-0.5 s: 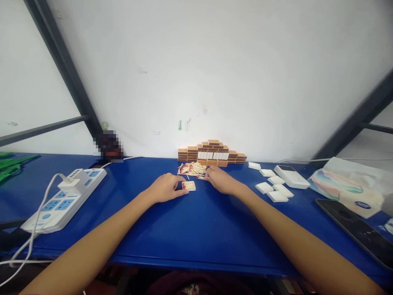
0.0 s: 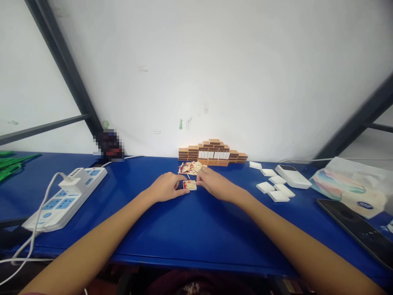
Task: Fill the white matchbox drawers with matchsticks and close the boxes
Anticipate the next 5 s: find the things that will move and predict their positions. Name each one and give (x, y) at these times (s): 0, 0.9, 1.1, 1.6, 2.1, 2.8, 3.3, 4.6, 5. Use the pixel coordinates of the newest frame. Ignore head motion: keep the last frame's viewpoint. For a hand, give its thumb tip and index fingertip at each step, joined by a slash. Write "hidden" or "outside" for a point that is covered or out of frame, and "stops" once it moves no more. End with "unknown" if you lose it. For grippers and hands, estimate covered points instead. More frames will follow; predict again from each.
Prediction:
right hand: (198, 182)/(199, 184) (196, 184)/(198, 184) (194, 185)/(197, 185) (198, 178)/(199, 179) (204, 179)/(206, 181) (194, 185)/(195, 186) (192, 186)/(192, 189) stops

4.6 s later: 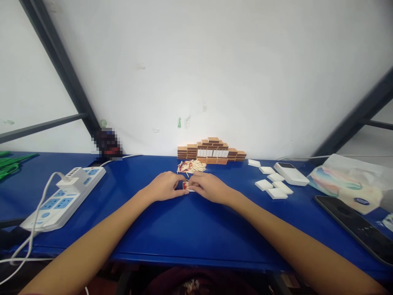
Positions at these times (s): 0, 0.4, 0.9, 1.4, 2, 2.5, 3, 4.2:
left hand: (189, 192)/(184, 187) (189, 192)/(184, 187) (188, 200)/(181, 192) (187, 195)/(183, 187) (189, 196)/(184, 189) stops
right hand: (193, 187)/(192, 189) (191, 186)/(191, 189) (190, 178)/(194, 179) (192, 182)/(195, 183) (188, 175)/(191, 176) (196, 184)/(198, 186) (194, 186)/(196, 189) (197, 192)/(186, 197)

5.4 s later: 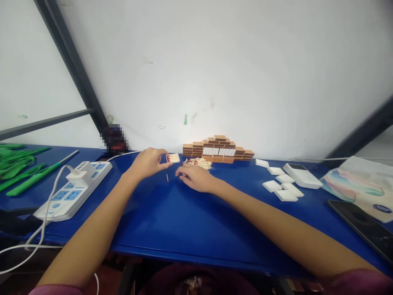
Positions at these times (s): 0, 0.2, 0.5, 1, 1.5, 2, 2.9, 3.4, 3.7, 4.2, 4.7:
white matchbox drawer: (173, 158) (171, 157) (175, 162) (195, 186) stops
red-tipped matchstick: (167, 178) (167, 178) (179, 184) hidden hidden hidden hidden hidden hidden hidden hidden
small bunch of matchsticks: hidden hidden hidden hidden hidden hidden (214, 168) (209, 168) (200, 174) stops
left hand: (171, 164)/(168, 158) (169, 162)/(166, 157) (174, 167)/(170, 162) (195, 192)/(190, 185) (196, 194)/(190, 186) (196, 195)/(190, 186) (196, 191)/(188, 184) (197, 192)/(190, 185) (197, 191)/(190, 184) (199, 182)/(191, 178) (196, 177)/(192, 180)
right hand: (182, 178)/(177, 177) (172, 178)/(169, 179) (180, 182)/(183, 182) (199, 181)/(200, 184) (206, 172)/(209, 174) (204, 172)/(207, 173) (218, 167)/(221, 168) (213, 168)/(215, 171) (205, 174)/(208, 176) (202, 176)/(205, 177) (204, 174)/(207, 174)

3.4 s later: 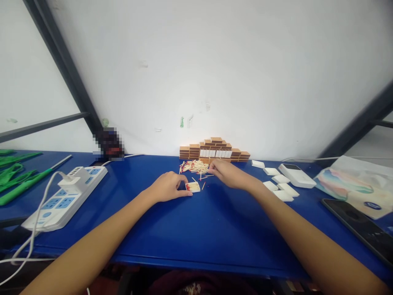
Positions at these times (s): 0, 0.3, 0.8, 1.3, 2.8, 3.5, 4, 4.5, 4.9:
small bunch of matchsticks: (206, 170) (197, 177) (196, 178) (197, 175) (206, 168) (205, 169) (193, 183) stops
left hand: (194, 195)/(187, 188) (194, 194)/(187, 187) (196, 185)/(188, 181) (193, 180)/(189, 183) (197, 185)/(195, 186) (197, 187)/(195, 189) (181, 170)/(177, 175) (182, 172)/(180, 177) (185, 182)/(185, 184)
right hand: (210, 170)/(212, 173) (202, 176)/(205, 179) (199, 178)/(202, 179) (201, 176)/(205, 176) (209, 169)/(210, 170) (209, 169)/(210, 170) (197, 183)/(199, 185) (196, 186)/(199, 186) (200, 182)/(203, 184)

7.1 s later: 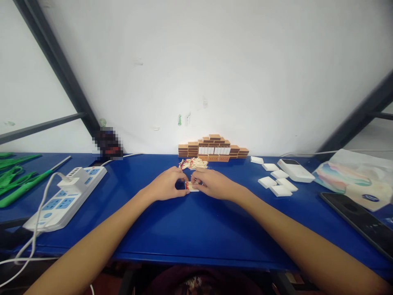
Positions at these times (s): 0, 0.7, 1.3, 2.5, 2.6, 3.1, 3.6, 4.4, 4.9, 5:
left hand: (189, 192)/(188, 186) (189, 192)/(187, 186) (187, 191)/(187, 185) (193, 193)/(193, 185) (193, 193)/(193, 185) (193, 192)/(190, 185) (193, 192)/(190, 186) (193, 192)/(191, 186) (199, 194)/(198, 180) (200, 194)/(198, 178)
right hand: (196, 184)/(195, 185) (195, 184)/(193, 188) (206, 179)/(204, 178) (205, 170)/(199, 171) (201, 170)/(199, 172) (192, 178)/(194, 179) (193, 181)/(193, 183) (232, 159)/(234, 161) (237, 147)/(241, 152) (238, 147)/(241, 152)

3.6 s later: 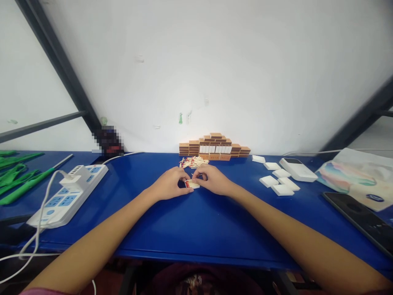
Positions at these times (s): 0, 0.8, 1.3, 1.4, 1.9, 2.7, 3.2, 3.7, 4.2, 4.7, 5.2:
white matchbox drawer: (192, 184) (193, 186) (197, 184) (198, 184) (198, 184) (200, 177) (201, 174) (200, 169) (201, 168) stops
orange matchbox sleeve: (245, 148) (245, 148) (245, 147) (245, 148) (197, 166) (186, 169) (187, 173) (187, 169) (189, 169) (192, 170) (195, 169)
left hand: (193, 190)/(191, 184) (193, 191)/(192, 184) (200, 193)/(198, 179) (200, 193)/(199, 176) (193, 179)/(191, 157) (183, 177)/(184, 166) (184, 181)/(187, 169) (185, 171)/(187, 164) (186, 169)/(188, 162) (189, 171)/(191, 164) (193, 173)/(195, 162)
right hand: (194, 179)/(194, 182) (233, 158)/(235, 160) (238, 146)/(242, 151) (239, 146)/(242, 150) (200, 169)/(205, 172) (203, 183)/(199, 174) (204, 180)/(199, 170) (201, 174)/(200, 165) (201, 173)/(201, 165) (199, 168)/(201, 168) (202, 161)/(197, 159)

